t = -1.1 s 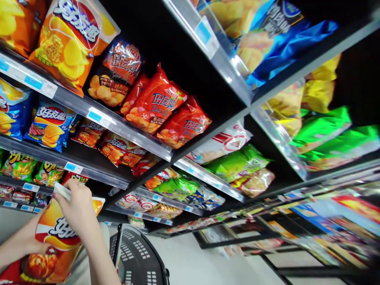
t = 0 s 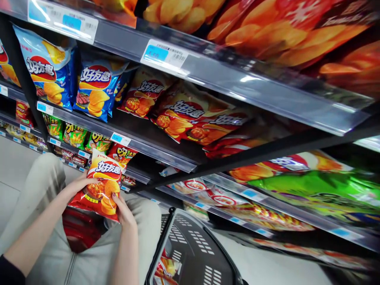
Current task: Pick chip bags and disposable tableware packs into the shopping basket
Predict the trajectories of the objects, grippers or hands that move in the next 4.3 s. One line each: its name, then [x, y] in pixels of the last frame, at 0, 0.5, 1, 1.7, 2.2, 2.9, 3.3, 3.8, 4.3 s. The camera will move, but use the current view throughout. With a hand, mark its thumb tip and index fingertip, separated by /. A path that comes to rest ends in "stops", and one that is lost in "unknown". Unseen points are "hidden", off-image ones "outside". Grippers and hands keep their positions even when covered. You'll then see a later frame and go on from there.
red and cream chip bag: [101, 186] [106, 184] [104, 172] [106, 183] [109, 185] [104, 193] [105, 190] [115, 180] [116, 180]
left hand: [100, 180]/[98, 170] [98, 172]/[95, 166] [98, 177]/[103, 170] [94, 176]/[101, 179] [99, 178]/[100, 166] [105, 187]/[104, 174] [104, 187]/[101, 170] [102, 195]/[102, 167] [102, 196]/[103, 169]
right hand: [112, 193]/[108, 188] [113, 189]/[115, 181] [88, 192]/[106, 176] [126, 193]/[120, 186] [124, 195]/[122, 186] [114, 190]/[109, 185] [116, 190]/[114, 183] [113, 200]/[122, 182] [112, 202]/[122, 183]

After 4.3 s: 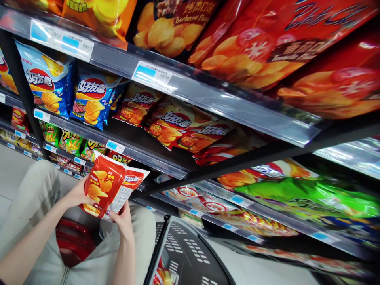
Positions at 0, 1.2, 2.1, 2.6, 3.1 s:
red and cream chip bag: [110, 188] [100, 192] [107, 190] [111, 208] [112, 201]
right hand: [106, 210]/[117, 190] [115, 203]/[118, 190] [110, 206]/[114, 191] unknown

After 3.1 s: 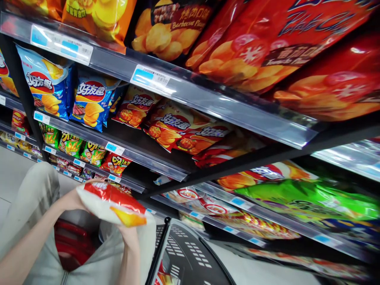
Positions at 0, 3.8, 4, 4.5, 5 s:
red and cream chip bag: [170, 125] [198, 126] [184, 125] [186, 125] [203, 134]
right hand: [110, 212]/[116, 200] [170, 135]/[186, 136] [168, 135]/[176, 138] [172, 137]/[180, 140] [193, 155]/[195, 156]

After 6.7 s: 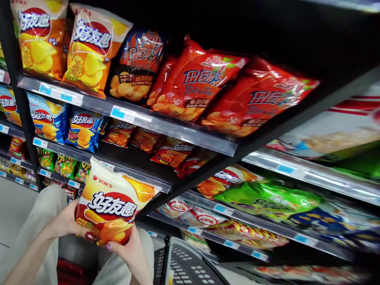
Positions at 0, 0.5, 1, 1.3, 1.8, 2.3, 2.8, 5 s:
red and cream chip bag: [112, 206] [123, 194] [85, 185] [91, 191] [102, 201] [101, 207] [101, 215] [88, 187]
left hand: [92, 237]/[96, 205] [93, 205]/[85, 182] [94, 221]/[87, 191] [82, 206]/[80, 192] [89, 207]/[91, 201] [92, 204]/[95, 203] [94, 203]/[103, 210] [77, 194]/[75, 190]
right hand: [107, 245]/[116, 213] [111, 218]/[128, 203] [85, 229]/[97, 198] [108, 230]/[114, 211] [120, 224]/[115, 210] [122, 223]/[118, 210] [120, 221]/[113, 217] [119, 222]/[118, 232]

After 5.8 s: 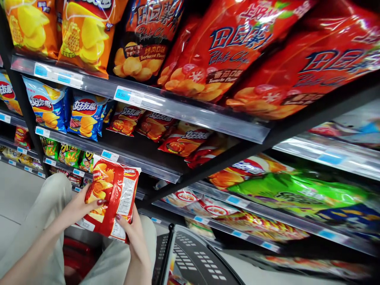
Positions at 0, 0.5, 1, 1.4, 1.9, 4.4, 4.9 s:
red and cream chip bag: [110, 197] [120, 199] [114, 197] [122, 194] [119, 202] hidden hidden
red and cream chip bag: [185, 140] [185, 140] [185, 140] [185, 140] [185, 140] [178, 139] [175, 145]
left hand: [101, 199]/[100, 186] [99, 200]/[91, 215] [92, 209]/[83, 229] [101, 224]/[103, 185] [100, 223]/[103, 196] [89, 204]/[93, 200] [91, 204]/[96, 200]
right hand: [118, 212]/[123, 196] [135, 205]/[131, 200] [131, 204]/[127, 196] [123, 220]/[132, 199] [113, 234]/[120, 204] [167, 140]/[172, 139] [194, 144]/[195, 142]

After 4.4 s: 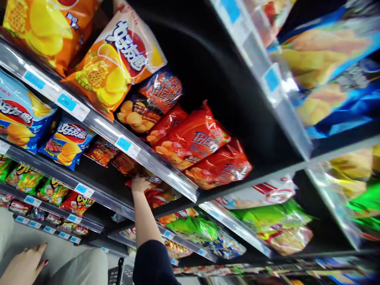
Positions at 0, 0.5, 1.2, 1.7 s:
red and cream chip bag: [144, 179] [142, 185] [63, 281] [58, 284]
left hand: [40, 257]/[46, 245] [44, 255]/[50, 243] [53, 275]/[61, 243] [56, 276]/[57, 247]
right hand: [134, 176]/[138, 176] [155, 188]/[154, 185] [83, 262]/[85, 258] [67, 281]/[70, 262]

